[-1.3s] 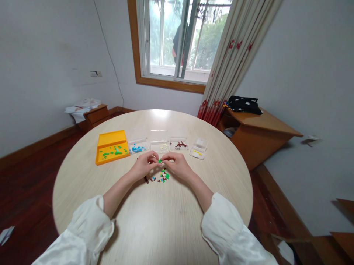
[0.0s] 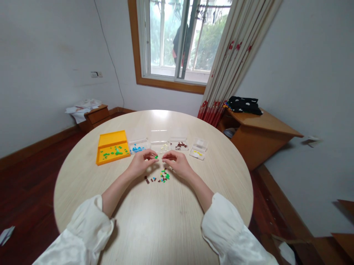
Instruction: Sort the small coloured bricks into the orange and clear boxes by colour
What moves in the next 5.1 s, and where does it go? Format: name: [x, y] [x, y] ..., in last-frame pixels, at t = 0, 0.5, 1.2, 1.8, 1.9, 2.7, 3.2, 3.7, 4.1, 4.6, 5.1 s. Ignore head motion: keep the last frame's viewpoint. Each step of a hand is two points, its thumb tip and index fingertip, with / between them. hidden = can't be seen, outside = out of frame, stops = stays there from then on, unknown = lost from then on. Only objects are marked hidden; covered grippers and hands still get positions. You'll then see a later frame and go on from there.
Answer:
small green brick: [156, 157] [121, 144] [114, 148] hidden hidden hidden hidden hidden hidden hidden hidden
small green brick: hidden hidden hidden [166, 159] [165, 159] [165, 157] [164, 157] [164, 158] [163, 159] [161, 161] [160, 163]
left hand: [158, 159]/[156, 157] [125, 143]/[122, 143] [117, 147]/[116, 144] [127, 145]/[127, 144] [133, 146]/[133, 146] [141, 160]/[144, 162] [142, 161]/[145, 163] [145, 161]/[146, 163] [151, 159]/[151, 160] [157, 162]/[155, 162] [158, 164]/[158, 162]
right hand: [163, 161]/[162, 160] [163, 172]/[162, 173] [165, 166]/[163, 168] [167, 160]/[164, 159] [168, 159]/[164, 158] [167, 158]/[162, 156] [167, 159]/[162, 157] [166, 160]/[162, 158] [164, 161]/[161, 158] [163, 162]/[160, 160] [162, 164]/[160, 163]

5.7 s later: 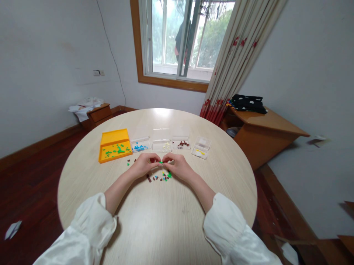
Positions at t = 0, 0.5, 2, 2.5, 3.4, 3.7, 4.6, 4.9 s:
small green brick: [161, 162] [162, 163] [121, 146] hidden hidden hidden hidden hidden
left hand: [161, 164]/[161, 164] [161, 163]/[161, 164] [118, 146]/[120, 144] [123, 144]/[123, 143] [141, 156]/[142, 159] [139, 159]/[142, 160] [143, 162]/[144, 164] [146, 161]/[145, 163]
right hand: [164, 164]/[162, 163] [164, 163]/[161, 163] [147, 178]/[144, 175] [153, 169]/[148, 170] [153, 170]/[149, 171] [152, 172]/[148, 171] [158, 168]/[154, 170] [158, 167]/[153, 168]

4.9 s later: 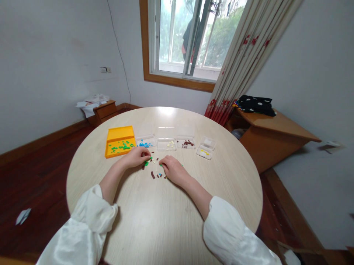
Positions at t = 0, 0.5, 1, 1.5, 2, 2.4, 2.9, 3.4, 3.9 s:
small green brick piece: [150, 158] [152, 155] [158, 156] stops
left hand: [152, 158]/[150, 160] [151, 156]/[151, 157] [158, 158]/[160, 157] [160, 160]/[162, 159] [160, 159]/[161, 159] [160, 160]/[162, 158] stops
right hand: [163, 165]/[158, 166] [162, 165]/[159, 167] [164, 160]/[161, 159] [162, 159]/[160, 159] stops

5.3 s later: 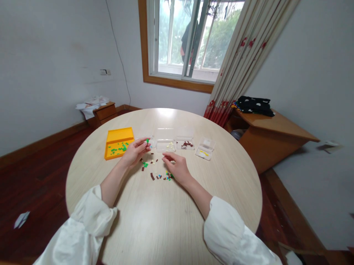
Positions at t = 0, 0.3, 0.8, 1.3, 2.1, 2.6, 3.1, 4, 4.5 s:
small green brick piece: [148, 141] [139, 137] [136, 137] [132, 137] [130, 136] [130, 135] [130, 134] [128, 134] [136, 136]
left hand: [149, 143]/[149, 140] [140, 138]/[139, 135] [137, 136]/[135, 134] [132, 137]/[131, 136] [130, 137]/[129, 135] [130, 136]/[129, 135] [129, 137]/[128, 136] [129, 137]/[127, 134] [136, 139]/[132, 138]
right hand: [163, 159]/[160, 155] [163, 159]/[161, 156] [164, 160]/[161, 157] [164, 160]/[161, 157] [163, 160]/[160, 158] [163, 160]/[160, 158] [163, 161]/[160, 158] [163, 161]/[160, 158] [173, 155]/[169, 154]

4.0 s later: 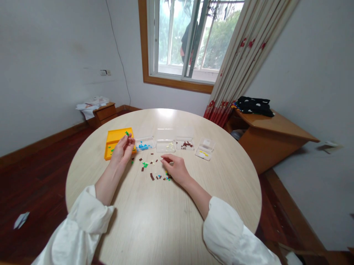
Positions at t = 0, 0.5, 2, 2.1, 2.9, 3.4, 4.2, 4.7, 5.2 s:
small green brick piece: [127, 133] [135, 136] [162, 156] stops
left hand: [128, 137]/[126, 134] [135, 138]/[131, 137] [164, 158]/[160, 154] [164, 158]/[160, 155] [165, 158]/[161, 157] stops
right hand: [162, 161]/[159, 158] [172, 155]/[168, 153] [166, 156]/[166, 157] [166, 156]/[166, 157] stops

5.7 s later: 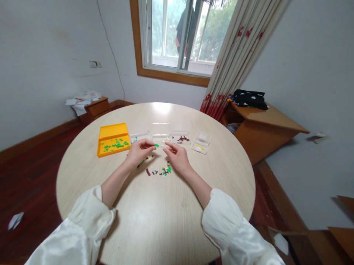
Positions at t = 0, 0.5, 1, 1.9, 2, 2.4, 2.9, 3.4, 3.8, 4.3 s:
small green brick piece: [157, 146] [155, 143] [144, 134] [131, 131] [132, 131] [152, 141] [161, 149] [161, 150] [161, 151] [152, 146]
left hand: [159, 148]/[156, 147] [156, 146]/[153, 146] [145, 137]/[142, 136] [134, 134]/[129, 134] [134, 134]/[130, 134] [153, 143]/[150, 141] [162, 152]/[158, 151] [162, 152]/[160, 154] [163, 153]/[160, 155] [152, 144]/[149, 146]
right hand: [163, 149]/[163, 143] [163, 149]/[163, 143] [164, 150]/[163, 146] [163, 151]/[161, 148] [163, 151]/[161, 148] [163, 150]/[161, 148] [161, 152]/[159, 149] [161, 152]/[157, 149] [161, 151]/[158, 151] [163, 147]/[161, 148]

